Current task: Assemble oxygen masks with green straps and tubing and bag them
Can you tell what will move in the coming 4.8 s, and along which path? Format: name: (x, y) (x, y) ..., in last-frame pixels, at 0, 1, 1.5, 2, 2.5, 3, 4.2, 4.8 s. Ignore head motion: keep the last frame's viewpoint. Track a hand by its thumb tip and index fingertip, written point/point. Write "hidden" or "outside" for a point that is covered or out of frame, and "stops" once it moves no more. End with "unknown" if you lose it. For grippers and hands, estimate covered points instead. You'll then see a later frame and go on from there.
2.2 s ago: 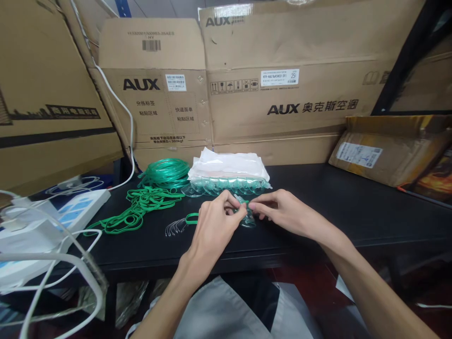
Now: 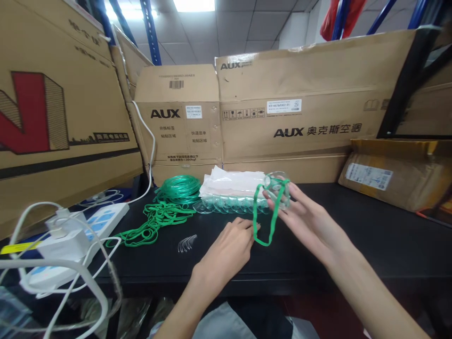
clear oxygen mask: (277, 189) (277, 203) (277, 203) (278, 203) (278, 204) (277, 204) (281, 202) (339, 202)
green elastic strap: (266, 218) (258, 227) (257, 229) (257, 230) (257, 231) (257, 231) (258, 231) (338, 226)
coil of green tubing: hidden (184, 185) (182, 182) (182, 182) (182, 183) (182, 183) (192, 144) (277, 249)
left hand: (253, 236)/(264, 234) (193, 182)/(188, 183) (185, 173)/(182, 175) unknown
right hand: (289, 184)/(278, 177) (275, 204)/(269, 194) (277, 203)/(270, 193) (276, 203)/(269, 192) (276, 203)/(268, 194) (276, 204)/(268, 194) (279, 200)/(271, 190) (343, 198)/(330, 189)

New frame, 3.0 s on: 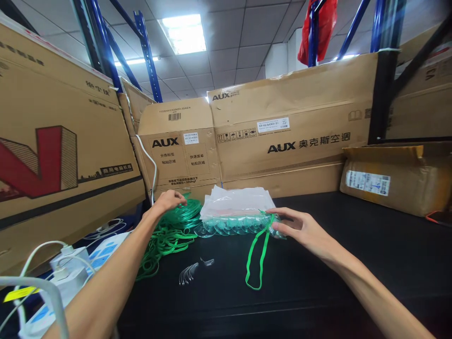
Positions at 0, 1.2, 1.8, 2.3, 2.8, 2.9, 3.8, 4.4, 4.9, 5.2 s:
clear oxygen mask: (275, 225) (278, 223) (337, 216) (305, 234) (308, 234) (308, 234) (308, 234) (302, 231) (279, 245) (276, 250)
green elastic strap: (257, 256) (258, 256) (341, 243) (308, 239) (311, 236) (311, 236) (311, 236) (299, 237) (275, 253) (273, 258)
coil of green tubing: (183, 207) (189, 171) (279, 275) (278, 277) (266, 279) (265, 272) (259, 277) (253, 274) (248, 273) (247, 267)
left hand: (188, 201)/(184, 204) (189, 162)/(188, 166) (275, 303)/(276, 301) (261, 262)/(263, 265) (253, 256)/(255, 251) (249, 260)/(251, 261) (265, 268)/(262, 271) (259, 270)/(262, 272) (254, 252)/(257, 254) (255, 252)/(258, 251)
right hand: (273, 224)/(266, 213) (276, 221)/(268, 210) (340, 212)/(326, 203) (300, 248)/(288, 237) (284, 301)/(293, 307) (286, 287)/(288, 291) (276, 277)/(275, 288) (297, 230)/(299, 223) (280, 250)/(273, 234) (273, 254)/(269, 242)

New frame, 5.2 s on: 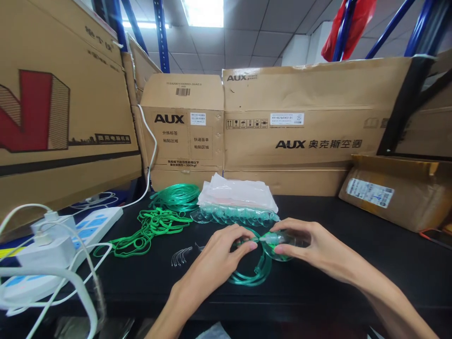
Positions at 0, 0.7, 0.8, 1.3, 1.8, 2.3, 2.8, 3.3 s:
green elastic strap: (275, 251) (279, 257) (276, 256) (273, 256) (275, 255) (275, 259) (284, 260) (279, 258)
coil of green tubing: (244, 257) (245, 256) (243, 254) (241, 254) (243, 255) (235, 252) (239, 252) (238, 251)
left hand: (255, 243)/(257, 242) (256, 242)/(258, 243) (255, 242)/(258, 243) (256, 246)/(260, 245) (260, 245)/(263, 251) (259, 246)/(263, 250) (259, 245)/(266, 247) (254, 244)/(261, 252)
right hand: (275, 247)/(270, 235) (272, 252)/(273, 241) (271, 252)/(272, 242) (270, 249)/(265, 239) (274, 250)/(264, 234) (271, 241)/(272, 263) (279, 242)/(293, 264) (274, 246)/(270, 253)

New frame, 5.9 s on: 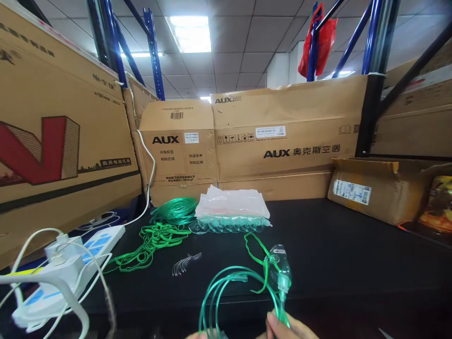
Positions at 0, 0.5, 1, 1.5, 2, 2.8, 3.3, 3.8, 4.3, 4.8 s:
clear oxygen mask: hidden hidden (295, 255) (317, 248) (306, 247) (312, 231) (303, 243) (293, 255) (284, 268) (279, 261)
green elastic strap: hidden hidden (275, 252) (295, 246) (288, 241) (304, 238) (295, 250) (286, 263) (278, 276) (277, 263)
coil of green tubing: hidden hidden (284, 300) (317, 314) (323, 318) (347, 307) (339, 311) (331, 315) (324, 319) (318, 311)
white and clear plastic bag: hidden hidden hidden (238, 202) (234, 201) (240, 189) (232, 250) (233, 252) (232, 249) (226, 244)

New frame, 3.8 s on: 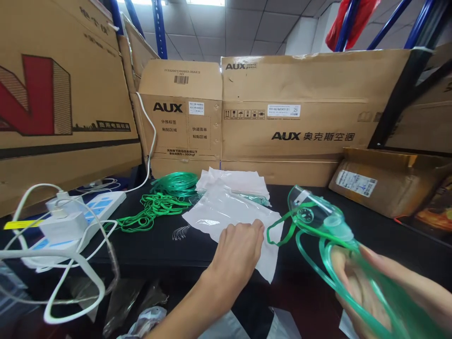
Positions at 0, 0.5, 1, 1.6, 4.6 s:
clear oxygen mask: (293, 232) (282, 242) (278, 235) (274, 224) (292, 199)
green elastic strap: (284, 238) (274, 248) (275, 237) (274, 223) hidden
coil of green tubing: (323, 285) (314, 288) (310, 280) (309, 276) (301, 214)
white and clear plastic bag: (232, 224) (231, 222) (225, 217) (234, 209) (303, 215)
left hand: (262, 229)/(258, 238) (258, 229)/(266, 228) (260, 227)/(270, 225) (274, 236)/(282, 240) outside/(326, 337)

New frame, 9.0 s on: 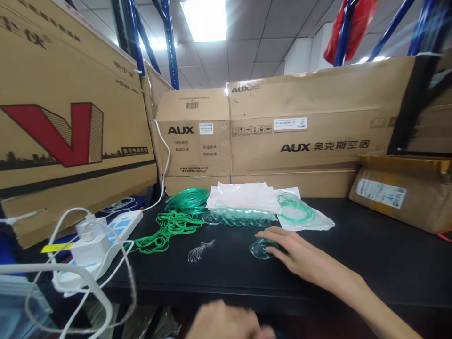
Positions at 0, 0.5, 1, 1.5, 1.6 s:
clear oxygen mask: (263, 249) (264, 248) (268, 244) stops
metal nose clip: (208, 244) (224, 228) (252, 241) (256, 239) (256, 237)
left hand: (251, 300)/(247, 317) (225, 228)/(227, 235) (251, 238)/(254, 249) (260, 245)/(264, 231) (260, 242)/(263, 226)
right hand: (269, 249)/(258, 235) (266, 248)/(262, 237) (266, 241)/(260, 234) (266, 237)/(259, 235) (266, 235)/(259, 232)

